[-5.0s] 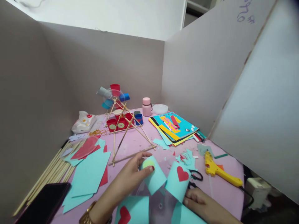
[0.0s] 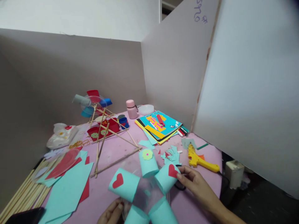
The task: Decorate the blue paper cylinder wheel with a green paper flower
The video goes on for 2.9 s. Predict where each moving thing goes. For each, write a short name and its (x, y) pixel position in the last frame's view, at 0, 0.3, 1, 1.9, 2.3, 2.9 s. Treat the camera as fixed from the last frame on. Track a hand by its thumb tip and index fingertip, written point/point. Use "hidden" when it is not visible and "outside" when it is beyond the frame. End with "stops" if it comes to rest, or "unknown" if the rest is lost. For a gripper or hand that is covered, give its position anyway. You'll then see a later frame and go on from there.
blue paper cylinder wheel: (148, 194) (147, 196) (144, 204) (147, 223) outside outside
right hand: (176, 174)/(174, 176) (173, 178)/(173, 182) (171, 180)/(167, 179) (150, 170)/(156, 174) (154, 175)/(164, 179) (148, 176)/(158, 179)

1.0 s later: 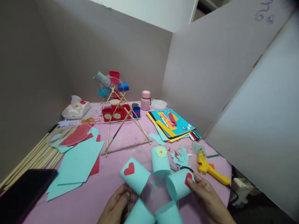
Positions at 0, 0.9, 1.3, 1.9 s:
blue paper cylinder wheel: (156, 192) (158, 211) (159, 215) (160, 220)
left hand: (134, 190)/(137, 191) (136, 195)/(137, 201) (138, 197)/(139, 204) (140, 201)/(145, 207)
right hand: (187, 178)/(181, 175) (169, 162)/(171, 167) (171, 168)/(178, 175) (163, 167)/(171, 173)

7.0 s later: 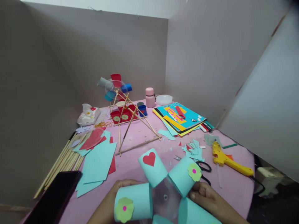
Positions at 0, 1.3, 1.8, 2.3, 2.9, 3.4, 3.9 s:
blue paper cylinder wheel: (165, 197) (165, 194) (166, 196) (168, 193) (167, 193) (169, 193) (168, 179)
left hand: (143, 195)/(144, 186) (122, 178)/(119, 160) (150, 183)/(148, 158) (150, 185)/(153, 161) (145, 187)/(153, 162) (147, 184)/(139, 155) unknown
right hand: (189, 195)/(180, 193) (190, 197)/(179, 195) (192, 200)/(183, 199) (191, 198)/(182, 196) (191, 201)/(182, 195) (194, 198)/(182, 194) (193, 188)/(183, 182)

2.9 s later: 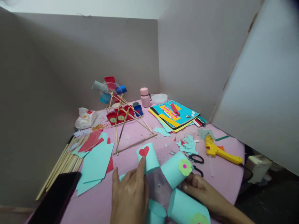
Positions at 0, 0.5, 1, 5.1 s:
blue paper cylinder wheel: (159, 185) (159, 184) (161, 173) (156, 148)
left hand: (139, 181)/(145, 158) (139, 177)/(131, 152) unknown
right hand: (180, 189)/(173, 186) (182, 186)/(173, 185) (182, 178)/(174, 174) (176, 152)/(174, 155)

